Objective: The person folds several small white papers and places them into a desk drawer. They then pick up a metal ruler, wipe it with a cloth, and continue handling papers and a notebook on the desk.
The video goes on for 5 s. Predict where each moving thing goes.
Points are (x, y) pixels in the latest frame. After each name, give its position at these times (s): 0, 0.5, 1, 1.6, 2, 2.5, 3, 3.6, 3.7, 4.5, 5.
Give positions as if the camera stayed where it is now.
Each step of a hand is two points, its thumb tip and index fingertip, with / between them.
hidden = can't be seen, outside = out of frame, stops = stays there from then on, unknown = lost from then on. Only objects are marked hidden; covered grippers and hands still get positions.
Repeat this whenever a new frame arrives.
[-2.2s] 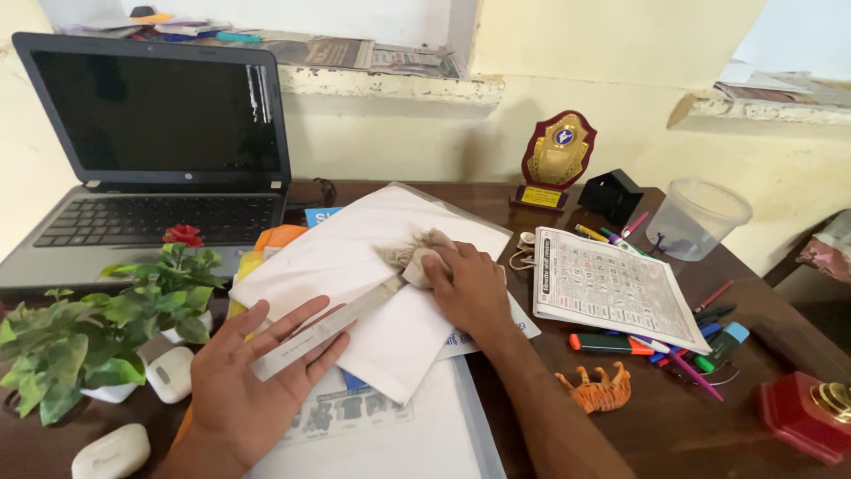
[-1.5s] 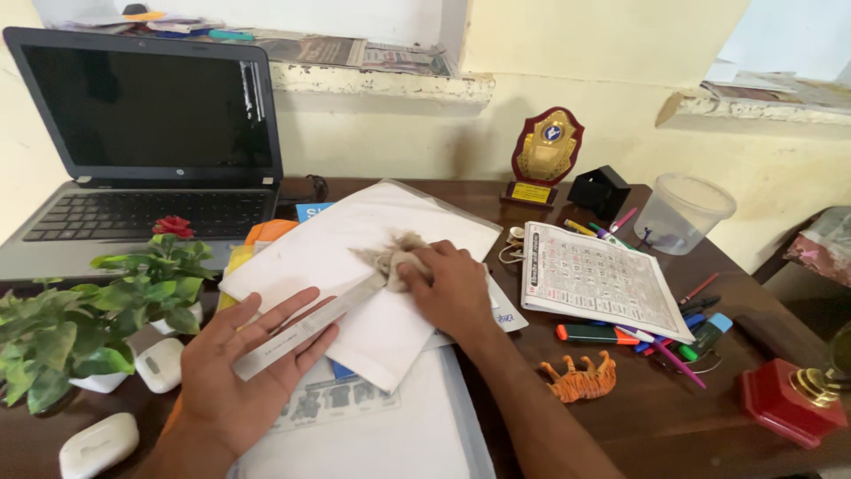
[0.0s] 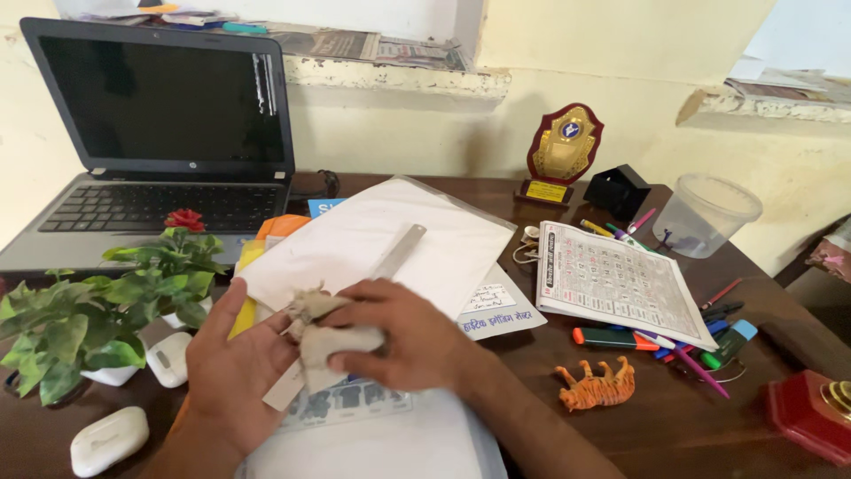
metal ruler: (354, 297) (348, 311) (351, 302) (344, 305) (348, 307) (339, 314) (331, 314) (330, 313) (332, 316) (341, 315) (348, 313)
beige cloth: (327, 339) (347, 316) (292, 372) (320, 323) (266, 382) (374, 276) (393, 249) (384, 254) (383, 256) (355, 280) (420, 250)
left hand: (251, 279)/(337, 293) (225, 282)/(332, 286) (217, 287)/(314, 301) (220, 281)/(315, 296) (225, 283)/(314, 299) (228, 283)/(311, 298) (248, 290)/(285, 294) (235, 285)/(303, 294) (246, 282)/(296, 291) (244, 282)/(321, 305) (250, 278)/(294, 297)
right hand: (342, 370)/(329, 329) (346, 336)/(360, 306) (299, 404)/(270, 361) (332, 341)/(320, 303) (292, 421)/(263, 386) (372, 293)/(370, 260) (397, 254)/(400, 231) (392, 259)/(395, 240) (390, 262)/(392, 244) (365, 293)/(358, 264) (417, 247)/(432, 231)

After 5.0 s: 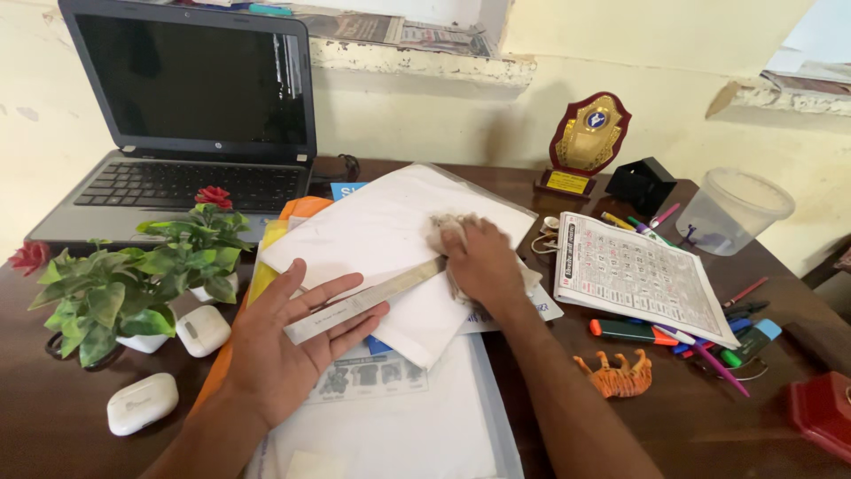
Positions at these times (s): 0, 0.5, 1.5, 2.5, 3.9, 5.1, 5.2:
metal ruler: (380, 293) (377, 304) (369, 304) (353, 295) hidden (306, 151) (307, 153)
beige cloth: (448, 236) (450, 242) (408, 286) (357, 262) (494, 216) (411, 203) (408, 219)
left hand: (291, 253)/(328, 275) (292, 266)/(354, 287) (286, 269)/(343, 282) (254, 264)/(319, 262) (514, 37)/(490, 137) (116, 3)/(185, 84) (158, 1)/(208, 82)
right hand: (446, 232)/(460, 218) (449, 247)/(454, 228) (396, 291)/(401, 273) (359, 299)/(352, 229) (472, 239)/(492, 164) (443, 234)/(427, 176) (426, 244)/(419, 198)

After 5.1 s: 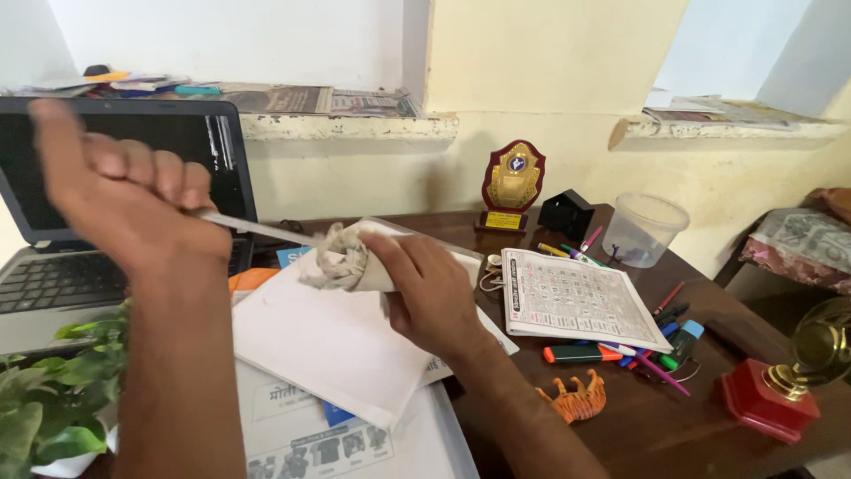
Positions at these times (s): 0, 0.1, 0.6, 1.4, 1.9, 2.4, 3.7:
metal ruler: (242, 225) (243, 227) (335, 235) (292, 229) (306, 163) (294, 199) (246, 243)
beige cloth: (354, 261) (353, 276) (377, 262) (402, 278) (393, 284) (476, 240) (431, 277)
left hand: (26, 112)/(106, 179) (73, 104)/(132, 173) (211, 124)/(254, 207) (94, 134)/(160, 192) (362, 141)/(340, 184) (326, 178)/(342, 188) (280, 213)/(280, 239)
right hand: (390, 284)/(364, 234) (374, 297)/(361, 255) (378, 286)/(394, 253) (402, 303)/(407, 263) (371, 309)/(382, 276) (507, 203)/(476, 207) (418, 266)/(427, 235)

